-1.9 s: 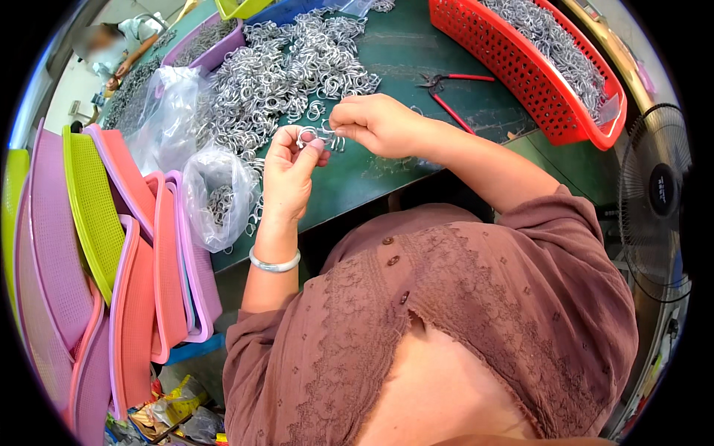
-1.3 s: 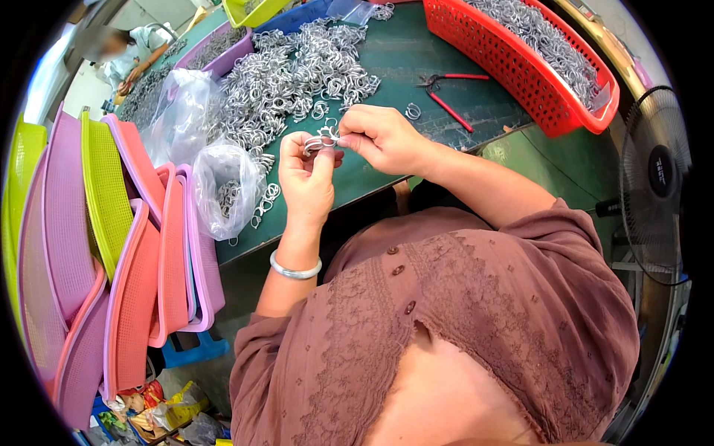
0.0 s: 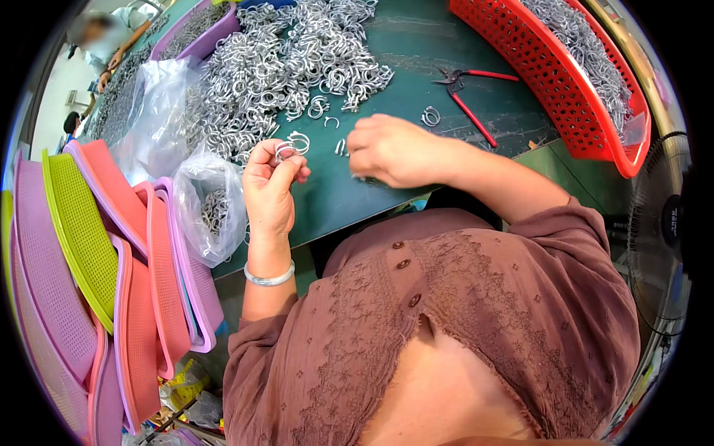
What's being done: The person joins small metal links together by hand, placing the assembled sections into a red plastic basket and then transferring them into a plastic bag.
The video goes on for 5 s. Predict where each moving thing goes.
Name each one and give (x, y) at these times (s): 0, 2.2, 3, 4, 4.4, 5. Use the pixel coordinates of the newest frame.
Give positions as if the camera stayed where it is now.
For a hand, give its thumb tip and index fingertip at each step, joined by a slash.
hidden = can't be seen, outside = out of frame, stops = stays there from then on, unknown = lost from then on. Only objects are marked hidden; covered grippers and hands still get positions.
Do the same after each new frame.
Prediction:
linked silver ring cluster: (292, 146) (337, 126) (335, 126) (343, 127) stops
small silver link piece: hidden hidden (353, 115) (356, 113) (361, 135) hidden
left hand: (294, 156)/(288, 149) (341, 134)/(291, 93) (338, 138)/(294, 99) (333, 131)/(340, 128) (333, 132)/(342, 129) (330, 131)/(345, 132)

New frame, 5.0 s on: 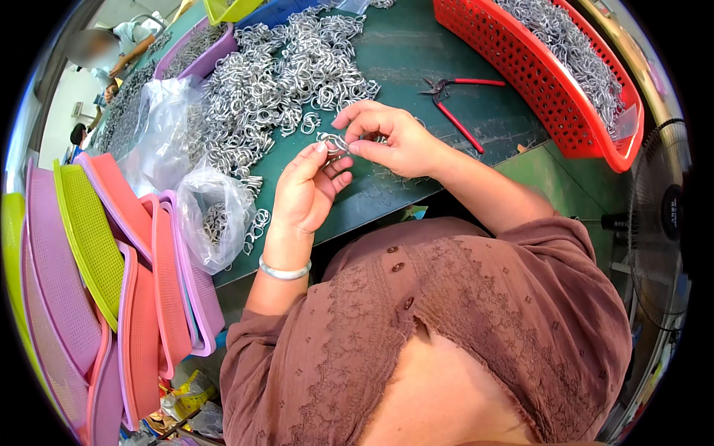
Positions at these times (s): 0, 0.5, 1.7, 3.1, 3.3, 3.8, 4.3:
linked silver ring cluster: (331, 144) (332, 144) (312, 136) (317, 111) (313, 113) (279, 127) (277, 158)
small silver link piece: hidden hidden hidden hidden hidden (315, 111) (181, 35)
left hand: (319, 145)/(333, 146) (323, 144)/(336, 144) (315, 149)/(311, 145) (303, 106)/(308, 109) (298, 105)/(306, 111) (269, 122)/(276, 126) (269, 158)/(278, 160)
right hand: (357, 149)/(353, 146) (354, 154)/(350, 146) (327, 139)/(326, 133) (329, 120)/(335, 123) (330, 121)/(335, 121) (326, 120)/(329, 119) (185, 42)/(194, 38)

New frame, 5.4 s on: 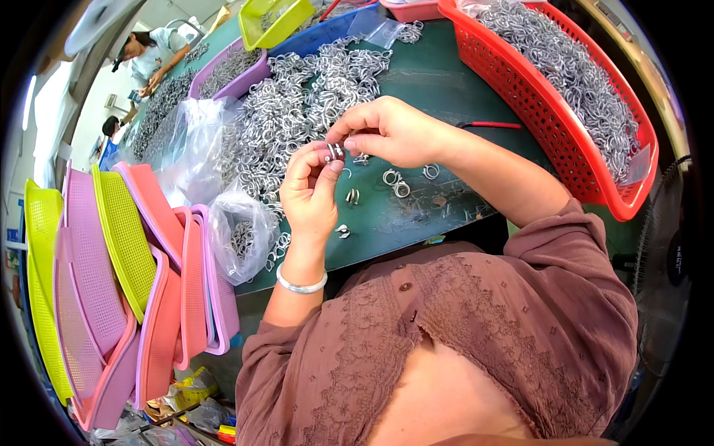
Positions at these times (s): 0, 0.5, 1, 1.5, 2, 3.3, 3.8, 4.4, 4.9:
linked silver ring cluster: (334, 153) (353, 157) hidden hidden hidden hidden hidden hidden hidden
small silver ring section: (392, 176) (392, 176) (392, 176) (392, 176) (392, 176) (394, 161) (382, 159) (367, 157) (342, 155)
small silver ring section: (402, 188) (402, 188) (402, 188) (402, 188) (402, 188) (417, 163) (421, 160) (394, 151) (371, 151)
left hand: (337, 162)/(332, 156) (355, 162)/(345, 147) (355, 166)/(355, 158) (361, 176)/(361, 171) (334, 189)/(334, 181) (398, 173)/(397, 150) unknown
right hand: (350, 148)/(332, 142) (367, 154)/(356, 145) outside (652, 122)/(648, 117) (486, 191)/(479, 166) (417, 175)/(410, 157) (420, 172)/(414, 156) (395, 163)/(391, 147) (376, 163)/(370, 146)

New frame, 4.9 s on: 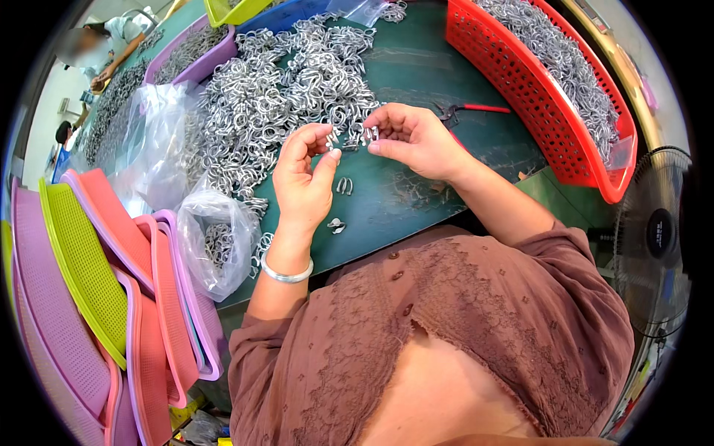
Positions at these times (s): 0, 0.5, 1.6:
small silver ring section: (332, 139) (312, 140) (336, 150)
small silver ring section: (369, 135) (321, 103) hidden
left hand: (335, 152)/(325, 127) (320, 151)/(308, 131) (337, 157)/(334, 138)
right hand: (373, 147)/(365, 129) (319, 115)/(314, 102) (432, 150)/(428, 126)

